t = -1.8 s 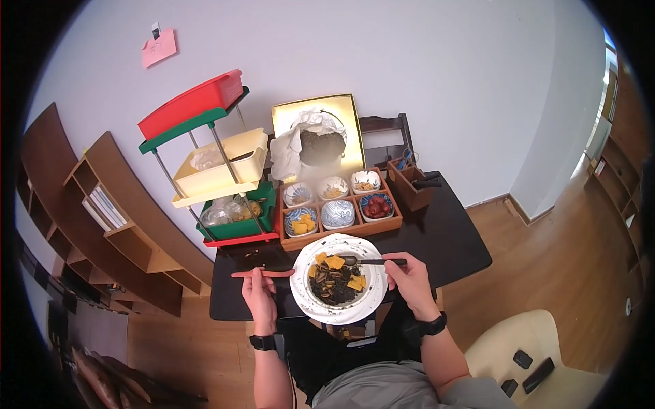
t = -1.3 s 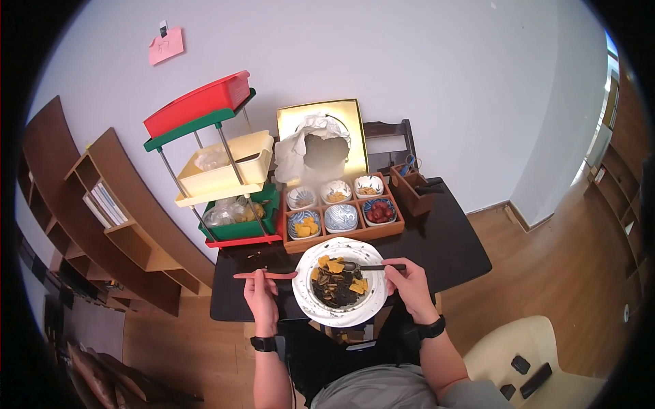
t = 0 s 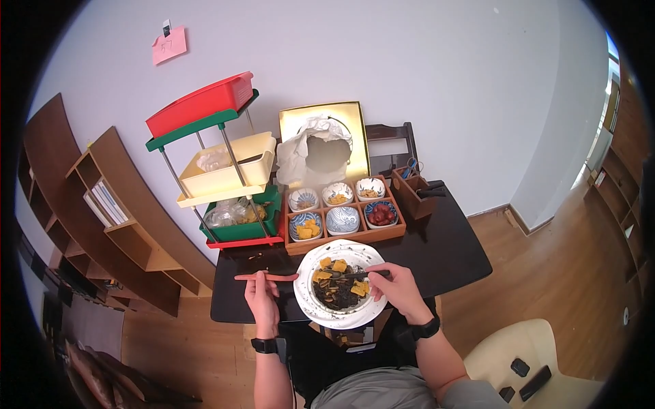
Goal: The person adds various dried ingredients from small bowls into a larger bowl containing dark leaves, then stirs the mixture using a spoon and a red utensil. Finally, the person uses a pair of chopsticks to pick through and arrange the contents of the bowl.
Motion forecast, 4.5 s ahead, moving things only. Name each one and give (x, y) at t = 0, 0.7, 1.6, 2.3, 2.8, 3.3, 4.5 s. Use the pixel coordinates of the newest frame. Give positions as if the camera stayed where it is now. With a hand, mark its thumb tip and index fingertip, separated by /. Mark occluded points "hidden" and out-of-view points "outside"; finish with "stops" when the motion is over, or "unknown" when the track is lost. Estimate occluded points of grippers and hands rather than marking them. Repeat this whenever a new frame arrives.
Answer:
red wooden spoon: hidden (266, 277) (267, 277) (267, 277) (267, 277) hidden (284, 279)
dark wooden spoon: (360, 274) (336, 226) (372, 268) (362, 270) (359, 269) (357, 270) (352, 279)
yellow dried peel piece: (323, 275) (307, 228) hidden hidden hidden hidden hidden
yellow dried peel piece: (339, 266) (339, 266) (333, 269) (325, 268) (322, 268) (318, 270) (316, 283)
right hand: (372, 276)/(367, 272) (347, 232)/(343, 225) (384, 270)/(381, 264) (374, 270)/(369, 265) (372, 270)/(367, 265) (375, 271)/(368, 265) (368, 279)/(361, 274)

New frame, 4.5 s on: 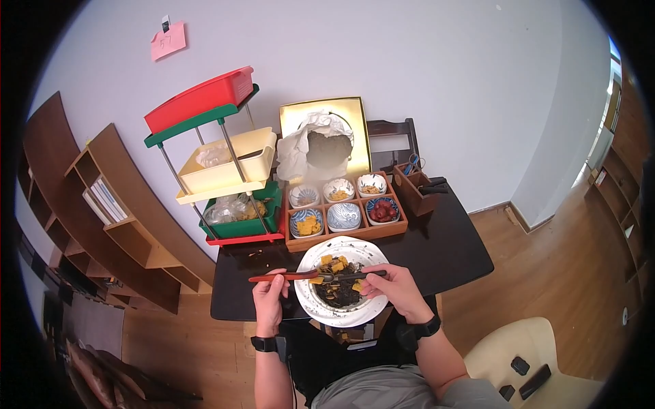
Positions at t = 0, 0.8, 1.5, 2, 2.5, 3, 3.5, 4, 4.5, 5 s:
red wooden spoon: (285, 276) (271, 274) (273, 274) stops
dark wooden spoon: (354, 276) (344, 229) (373, 260) (366, 266) (357, 271) (356, 273) (359, 249) (354, 226) (381, 288) (382, 279)
yellow dried peel piece: (317, 280) (305, 229) hidden hidden hidden hidden hidden hidden hidden hidden
yellow dried peel piece: (337, 266) (337, 266) (337, 266) (326, 273) (319, 278) (323, 277) (326, 249) hidden hidden hidden
yellow dried peel piece: (358, 287) (358, 287) (358, 287) (358, 287) (358, 287) (358, 287) (358, 287) (358, 287) (358, 283) (353, 264)
yellow dried peel piece: (365, 283) (365, 283) (365, 283) (365, 283) (365, 283) (365, 283) (365, 283) (365, 283) (367, 280) (365, 264)
left hand: (280, 276)/(284, 270) (264, 271)/(271, 268) (267, 272)/(273, 268) (267, 271)/(273, 268) (268, 273)/(275, 271) (276, 275)/(282, 272) (267, 273)/(274, 270) stops
right hand: (370, 276)/(363, 271) (360, 226)/(355, 225) (388, 263)/(385, 257) (383, 267)/(379, 261) (372, 273)/(367, 267) (370, 274)/(364, 269) (374, 250)/(369, 245) (365, 238)/(363, 227) (392, 286)/(394, 280) (390, 290)/(392, 280)

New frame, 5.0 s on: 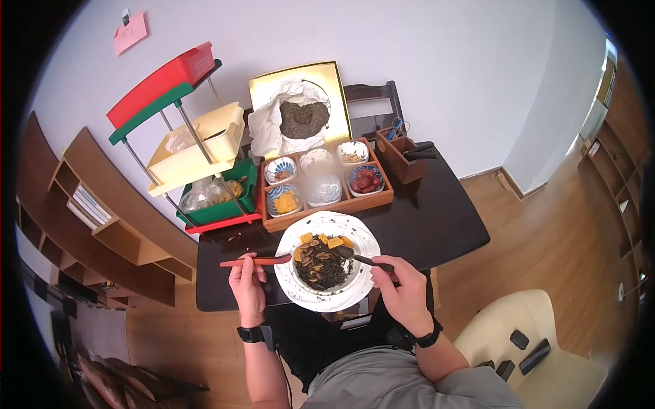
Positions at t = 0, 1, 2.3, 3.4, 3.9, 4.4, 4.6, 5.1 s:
dark wooden spoon: (365, 260) (366, 256) (353, 232) (364, 251) (361, 243) (357, 250) (356, 249) (363, 243)
yellow dried peel piece: (335, 242) (328, 240) (312, 226) hidden hidden hidden hidden hidden
yellow dried peel piece: (347, 242) (342, 241) (345, 245) (339, 239) (331, 241) (329, 240) stops
right hand: (375, 271)/(376, 260) (372, 266)/(370, 256) (370, 237)/(364, 229) (374, 258)/(374, 249) (377, 259)/(374, 248) (371, 263)/(366, 253) (372, 261)/(368, 251) (378, 251)/(374, 243)

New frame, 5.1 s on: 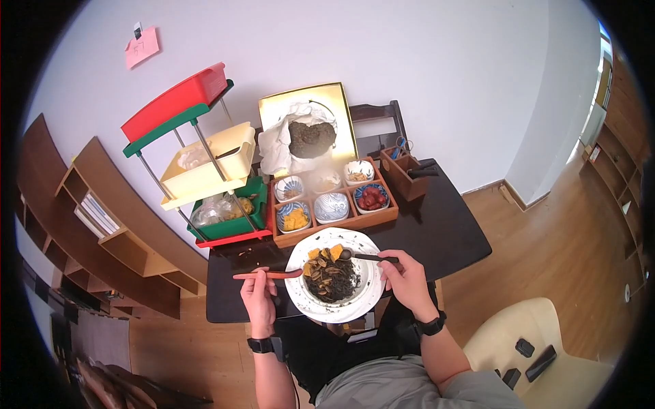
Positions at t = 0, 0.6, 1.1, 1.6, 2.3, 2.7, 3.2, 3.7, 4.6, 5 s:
dark wooden spoon: (369, 257) (369, 253) (326, 212) (337, 254) (342, 246) (346, 252) (347, 259) (344, 269) (353, 275) (352, 281)
yellow dried peel piece: (336, 252) (333, 248) (294, 214) hidden hidden hidden hidden hidden hidden hidden
yellow dried peel piece: (313, 254) (313, 254) (313, 254) (313, 254) (313, 254) (316, 266) (314, 278) (318, 284) (319, 292) (313, 296)
right hand: (384, 264)/(380, 257) (388, 255)/(383, 249) (342, 217)/(337, 211) (357, 257)/(353, 248) (369, 256)/(362, 250) (380, 250)/(370, 248) (375, 257)/(368, 252) (371, 267)/(364, 262) (382, 273)/(376, 268) (380, 278)/(373, 274)

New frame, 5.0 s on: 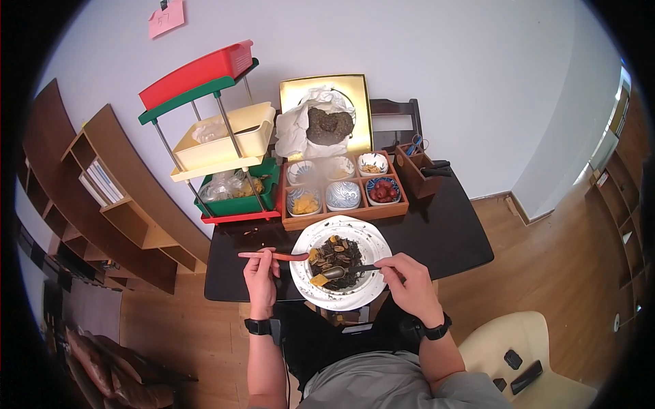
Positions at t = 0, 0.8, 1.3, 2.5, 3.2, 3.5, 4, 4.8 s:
red wooden spoon: hidden (268, 276) (285, 270) (266, 262) stops
dark wooden spoon: (359, 269) (358, 269) (362, 270) (335, 201) (358, 260) (347, 252) (353, 256) (347, 261)
yellow dried peel piece: (319, 280) (318, 278) (325, 279) (304, 200) hidden hidden hidden hidden
right hand: (387, 269)/(381, 265) (382, 270)/(377, 264) (384, 271)/(378, 265) (357, 211)/(352, 204) (392, 268)/(378, 258) (380, 266)/(365, 257) (382, 266)/(372, 259) (372, 267)/(368, 259)

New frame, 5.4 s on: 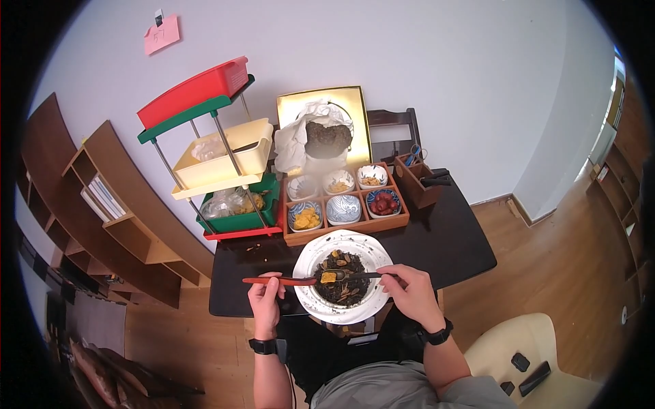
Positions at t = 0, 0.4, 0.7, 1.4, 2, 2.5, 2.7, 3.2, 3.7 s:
dark wooden spoon: (361, 275) (363, 276) (361, 278) (358, 281) (359, 283) (358, 284) (358, 280) (338, 215) (360, 251)
yellow dried peel piece: (327, 277) (328, 277) (325, 282) (318, 287) (320, 289) (320, 288) (320, 284) (308, 213) hidden
right hand: (386, 278)/(381, 270) (388, 278)/(383, 271) (384, 281)/(379, 273) (382, 283)/(376, 276) (381, 283)/(375, 278) (381, 284)/(374, 279) (382, 279)/(375, 274) (356, 220)/(352, 214) (384, 249)/(382, 243)

